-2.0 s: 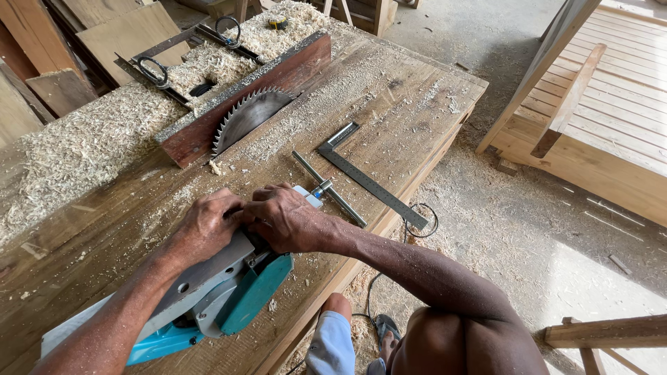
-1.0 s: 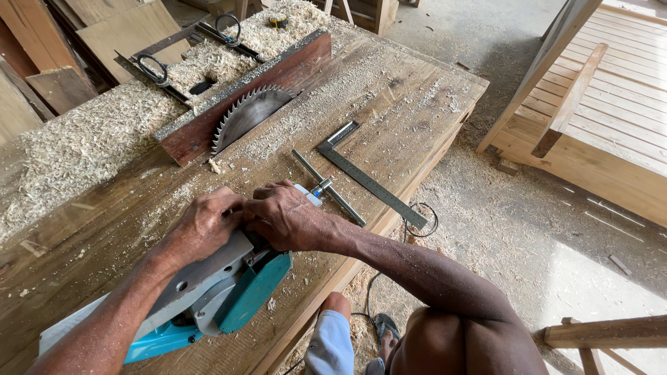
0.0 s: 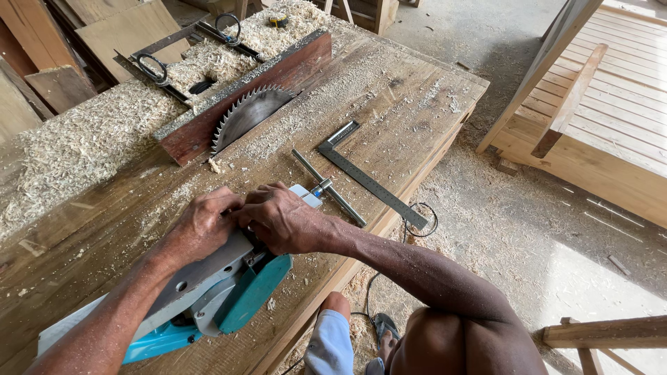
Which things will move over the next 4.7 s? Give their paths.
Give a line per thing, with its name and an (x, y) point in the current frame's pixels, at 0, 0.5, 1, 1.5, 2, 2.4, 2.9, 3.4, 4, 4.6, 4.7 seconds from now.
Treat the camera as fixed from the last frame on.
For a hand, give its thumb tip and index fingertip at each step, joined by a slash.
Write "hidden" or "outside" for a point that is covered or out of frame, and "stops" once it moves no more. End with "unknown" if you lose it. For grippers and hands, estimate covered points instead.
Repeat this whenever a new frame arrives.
small metal bolt: hidden hidden (328, 188) (304, 175) (244, 231) hidden hidden hidden hidden hidden hidden
left hand: (237, 214)/(246, 211) (244, 211)/(242, 214) (242, 225)/(239, 224) (248, 221)/(239, 221) stops
right hand: (250, 227)/(244, 225) (302, 171)/(302, 176) (330, 179)/(329, 182) (304, 169)/(305, 173) (249, 239)/(258, 238) (246, 241)/(245, 235) (247, 238)/(248, 235) (248, 241)/(249, 239) stops

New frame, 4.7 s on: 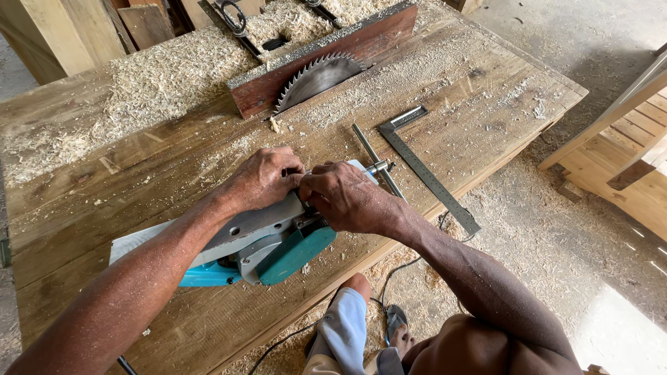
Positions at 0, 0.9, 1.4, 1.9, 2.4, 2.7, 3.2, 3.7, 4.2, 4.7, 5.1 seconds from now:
right hand: (306, 201)/(307, 201) (302, 200)/(303, 201) (306, 198)/(294, 192) (312, 197)/(298, 194) (304, 197)/(292, 185) (304, 197)/(301, 193) (309, 200)/(301, 197) (305, 199)/(300, 188) (305, 203)/(307, 199) stops

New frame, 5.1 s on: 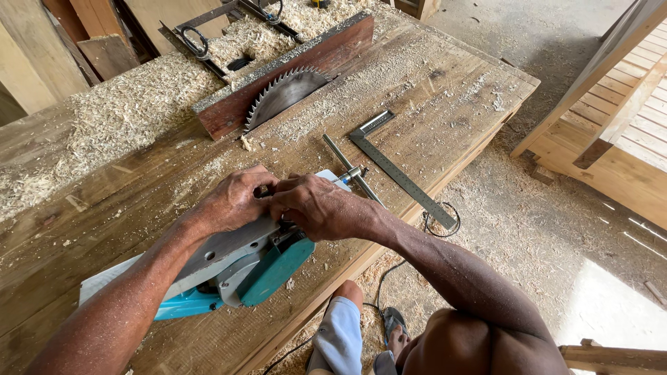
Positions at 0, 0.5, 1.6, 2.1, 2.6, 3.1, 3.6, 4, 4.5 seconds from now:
left hand: (275, 204)/(277, 192) (276, 206)/(276, 194) (276, 203)/(276, 195) (275, 204)/(274, 198) (272, 200)/(274, 192) (274, 194)/(273, 190) stops

